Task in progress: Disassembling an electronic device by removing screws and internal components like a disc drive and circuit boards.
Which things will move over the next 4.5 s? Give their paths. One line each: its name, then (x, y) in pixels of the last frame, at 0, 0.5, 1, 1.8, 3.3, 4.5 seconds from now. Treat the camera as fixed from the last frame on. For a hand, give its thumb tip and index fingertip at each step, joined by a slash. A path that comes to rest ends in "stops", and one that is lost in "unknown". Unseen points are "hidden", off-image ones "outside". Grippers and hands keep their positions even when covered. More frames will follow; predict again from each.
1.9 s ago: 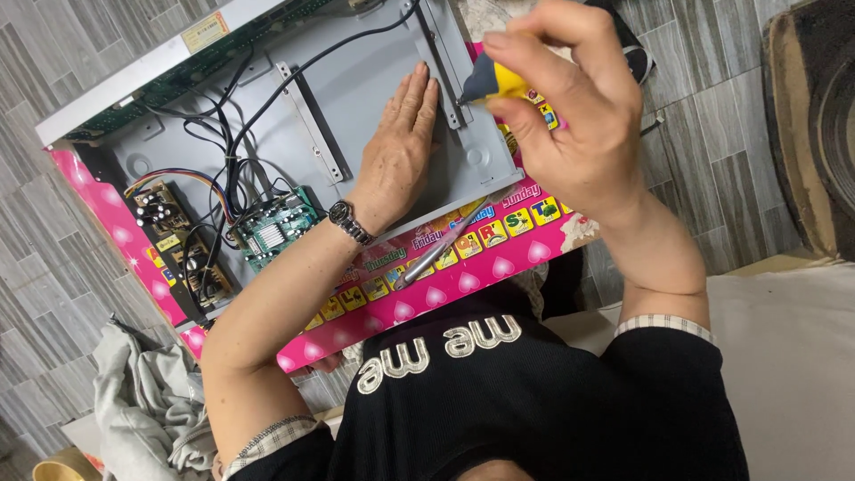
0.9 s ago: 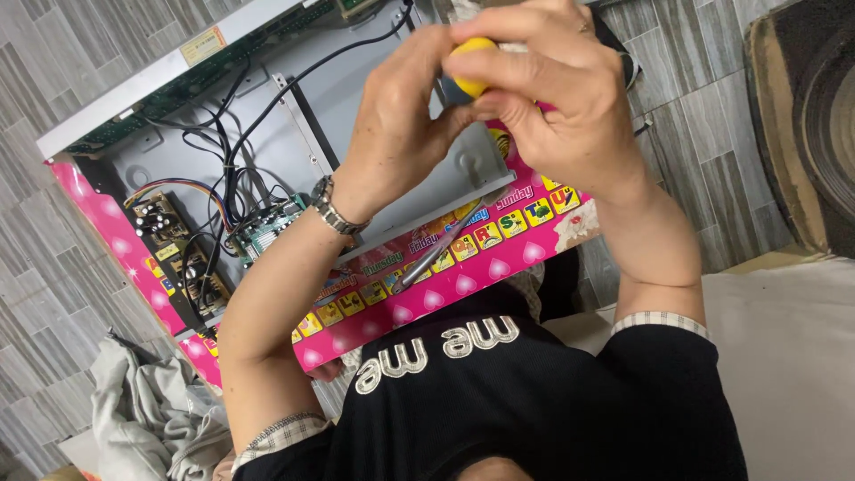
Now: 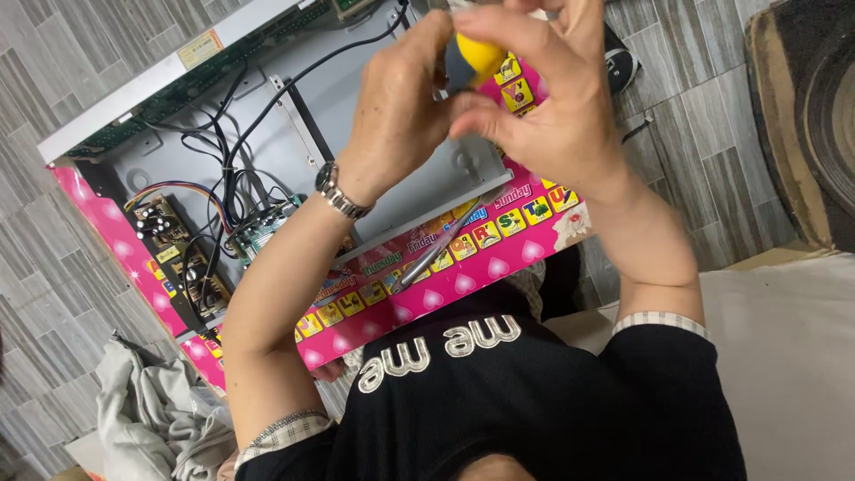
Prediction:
yellow and grey screwdriver: (473, 57) (465, 62) (503, 42) outside outside outside
left hand: (489, 103)/(469, 41) (492, 108)/(466, 41) (448, 109)/(442, 90) unknown
right hand: (437, 118)/(465, 28) (433, 121)/(465, 12) (471, 86)/outside (647, 36)/outside outside (395, 31)/outside

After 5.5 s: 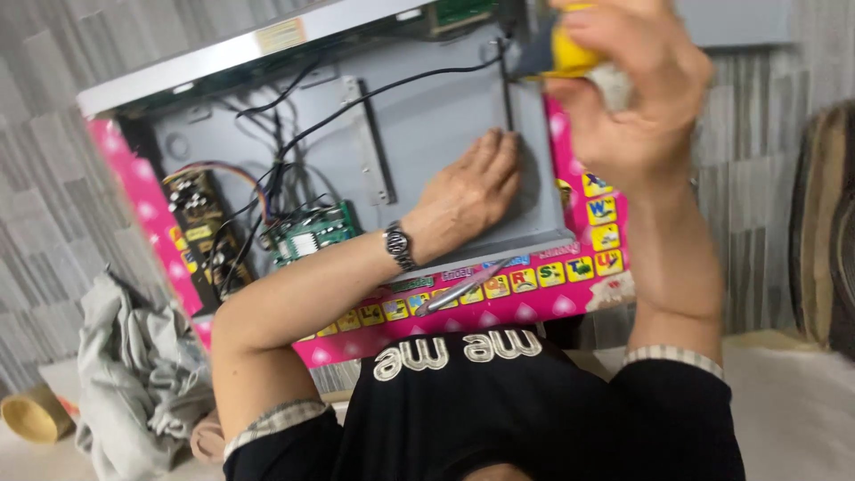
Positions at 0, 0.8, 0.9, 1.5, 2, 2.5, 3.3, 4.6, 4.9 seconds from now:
yellow and grey screwdriver: (558, 47) (560, 42) (555, 31) (526, 39) (538, 55) (548, 38) (563, 9) (558, 24) (556, 33)
left hand: (509, 178)/(512, 154) (529, 238)/(536, 224) (527, 238)/(537, 226) (516, 236)/(529, 223) (526, 95)/(545, 9) (514, 89)/outside (535, 80)/outside (531, 77)/(554, 27) (521, 80)/(550, 29)
right hand: (530, 70)/(570, 30) (542, 72)/(593, 10) (547, 51)/outside (484, 84)/(524, 25) (482, 109)/(519, 19) (505, 81)/(546, 14) (547, 46)/outside (499, 82)/outside (499, 90)/outside

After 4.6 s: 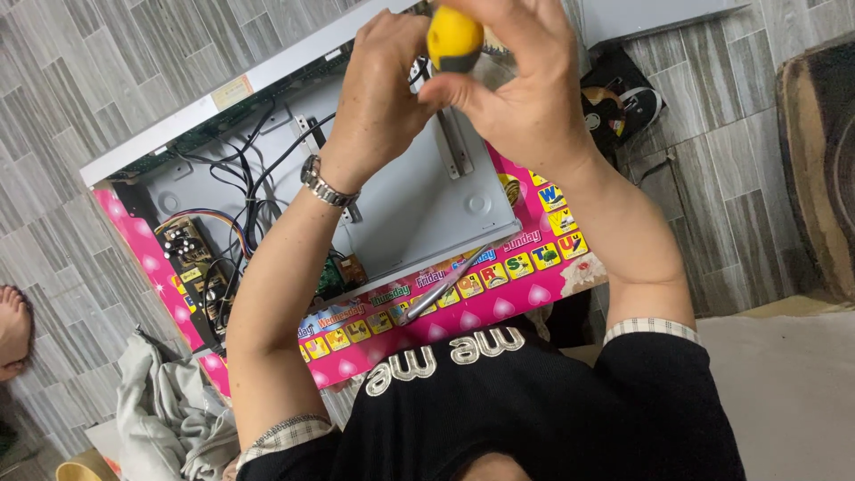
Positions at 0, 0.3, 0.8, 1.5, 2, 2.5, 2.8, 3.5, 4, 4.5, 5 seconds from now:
yellow and grey screwdriver: (454, 40) (453, 47) (449, 26) (470, 31) (515, 18) (489, 27) (486, 26) (447, 69) (452, 69) (413, 71) (434, 54)
left hand: (456, 88)/(457, 43) (448, 92)/(456, 45) (439, 89)/(455, 38) (457, 82)/(451, 39) (445, 86)/(441, 63) (456, 173)/(464, 143) (463, 181)/(463, 146) (461, 180)/(464, 147) (462, 182)/(463, 149) (447, 176)/(452, 141) (470, 88)/(441, 17)
right hand: (408, 94)/(443, 2) (405, 100)/(434, 5) (434, 73)/outside (427, 85)/outside (502, 27)/outside (468, 41)/outside (465, 44)/outside (418, 98)/(432, 39) (417, 107)/(449, 36) (423, 101)/(390, 55) (416, 81)/(422, 37)

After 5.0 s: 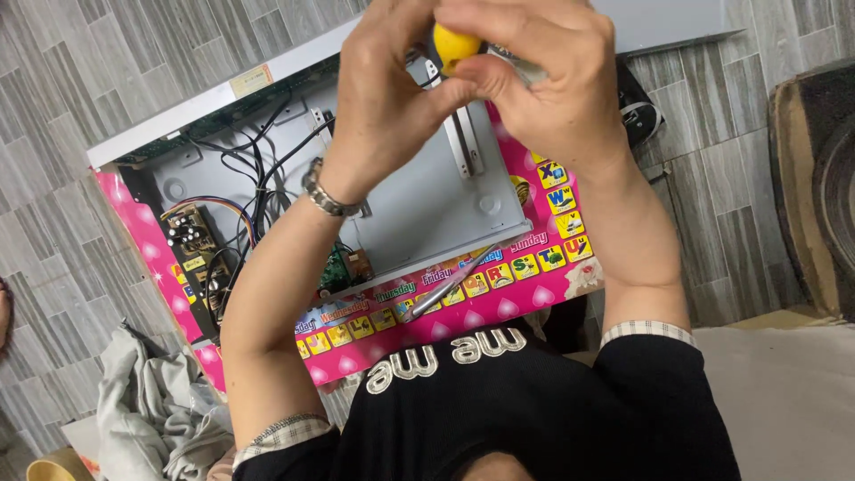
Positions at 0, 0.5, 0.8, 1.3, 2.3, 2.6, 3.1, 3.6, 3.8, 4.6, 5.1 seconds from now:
yellow and grey screwdriver: (457, 43) (474, 27) (481, 23) (481, 34) (450, 54) (454, 39) (470, 45) (478, 32) (519, 29) (755, 12) (359, 204)
left hand: (487, 80)/(465, 7) (472, 82)/outside (467, 90)/outside (473, 87)/(483, 25) (465, 92)/(467, 25) (470, 84)/(466, 21) (473, 86)/(473, 39) (487, 86)/(464, 28) (449, 103)/(460, 33) (500, 20)/outside (376, 213)/(371, 200)
right hand: (438, 69)/(448, 25) (452, 59)/(465, 3) (463, 58)/(484, 3) (436, 97)/(485, 0) (422, 99)/(437, 22) (426, 81)/(444, 9) (423, 104)/(448, 7) (450, 75)/(482, 4) (488, 66)/outside (726, 42)/outside (349, 231)/(353, 176)

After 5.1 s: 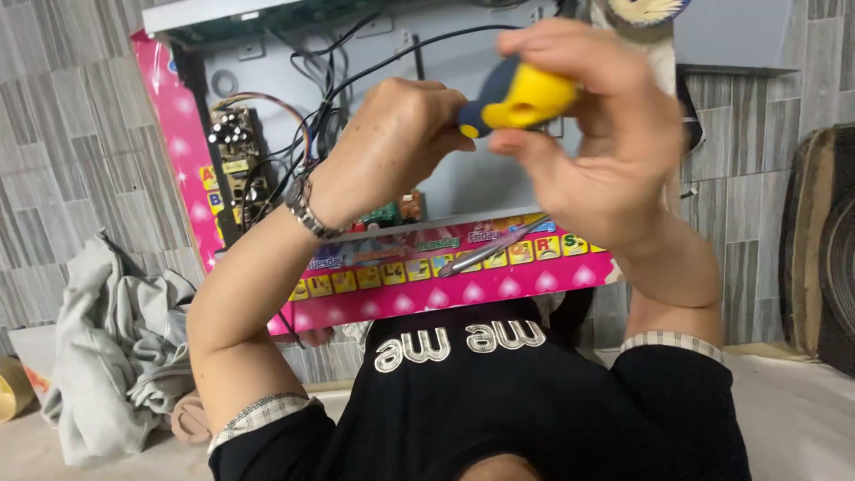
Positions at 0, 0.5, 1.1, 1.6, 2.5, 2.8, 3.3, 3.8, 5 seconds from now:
yellow and grey screwdriver: (518, 99) (386, 76) (388, 72) (400, 60) (394, 80) (401, 58) (410, 47) (410, 41) (411, 100)
left hand: (461, 144)/(463, 126) (409, 107)/(398, 103) (416, 108)/(406, 103) (401, 117)/(397, 72) (405, 112)/(397, 81) (403, 114)/(410, 66) (424, 99)/(411, 56) (420, 94)/(443, 31) (371, 78)/(354, 101)
right hand: (478, 137)/(543, 55) (373, 104)/(369, 45) (373, 102)/(367, 42) (363, 81)/(385, 28) (357, 139)/(347, 56) (385, 100)/(364, 37) (381, 90)/(385, 31) (450, 65)/(437, 19) (522, 207)/(516, 199)

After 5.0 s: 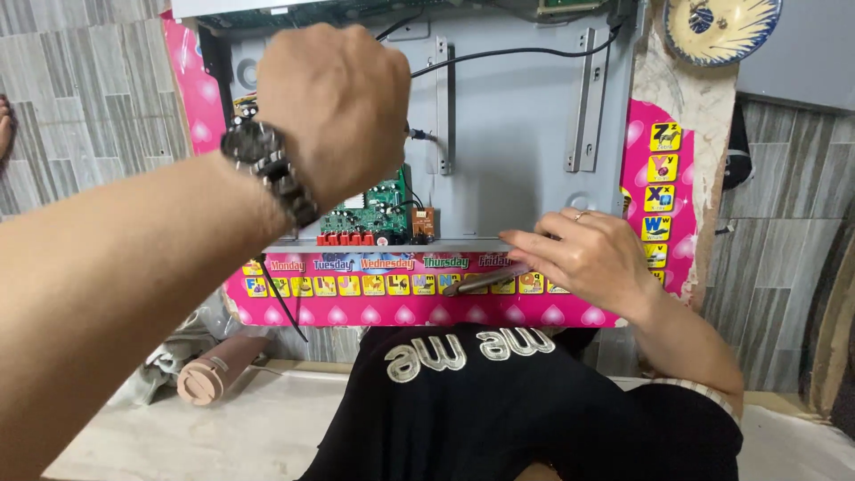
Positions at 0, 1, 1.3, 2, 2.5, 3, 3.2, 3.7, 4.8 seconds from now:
yellow and grey screwdriver: (412, 132) hidden hidden hidden (429, 105) (416, 86) (404, 88) (411, 93) (433, 112)
left hand: (372, 106)/(352, 129) (406, 159)/(433, 160) (388, 154)/(430, 137) (399, 122)/(423, 76) (470, 158)/(435, 69) (425, 138)/(413, 77) (440, 141)/(398, 74) (441, 143)/(405, 80) (421, 144)/(402, 91)
right hand: (516, 246)/(511, 237) (456, 138)/(458, 140) (437, 148)/(437, 132) (443, 120)/(416, 96) (421, 146)/(419, 109) (428, 129)/(404, 89) (417, 132)/(405, 95) (416, 134)/(409, 93) (413, 148)/(398, 81)

